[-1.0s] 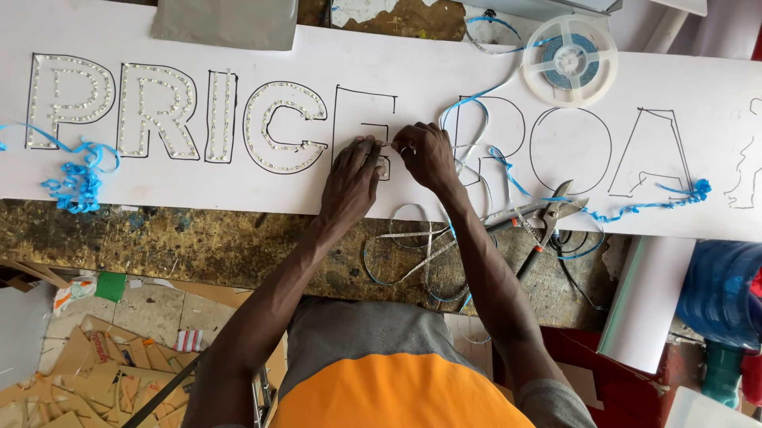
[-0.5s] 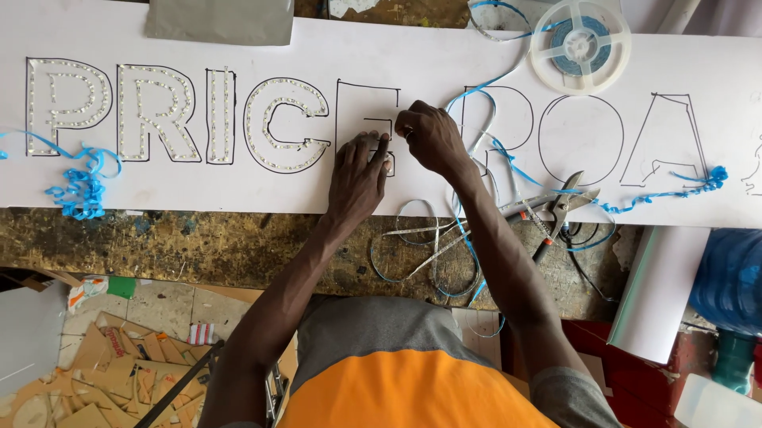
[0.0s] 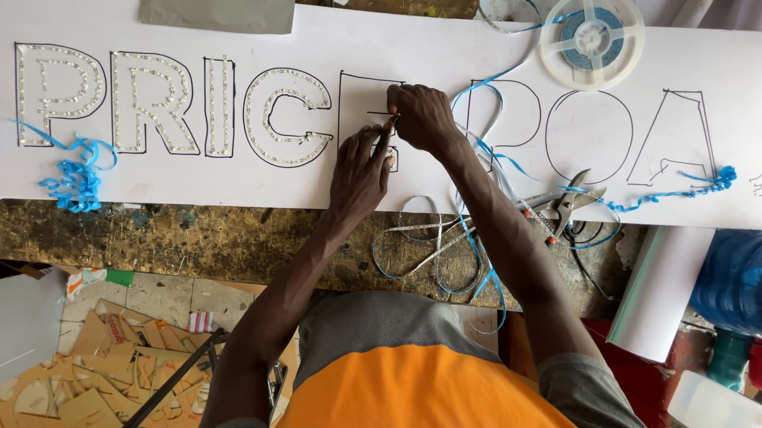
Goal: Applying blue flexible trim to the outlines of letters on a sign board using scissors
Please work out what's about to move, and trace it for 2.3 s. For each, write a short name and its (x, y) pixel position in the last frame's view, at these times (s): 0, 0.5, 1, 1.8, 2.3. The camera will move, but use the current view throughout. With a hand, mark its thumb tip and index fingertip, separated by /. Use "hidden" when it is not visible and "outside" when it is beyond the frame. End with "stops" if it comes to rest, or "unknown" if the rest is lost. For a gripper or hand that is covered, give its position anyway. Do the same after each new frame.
LED strip with blue backing: (462, 160) (460, 168) (462, 150) (446, 115) (445, 124)
left hand: (391, 156)/(392, 130) (391, 151)/(393, 134) (416, 88)/(408, 77) (367, 100)/(363, 100) (365, 104)/(357, 109)
right hand: (400, 120)/(401, 117) (402, 118)/(393, 111) (464, 44)/(425, 23) (397, 116)/(389, 116) (399, 123)/(387, 118)

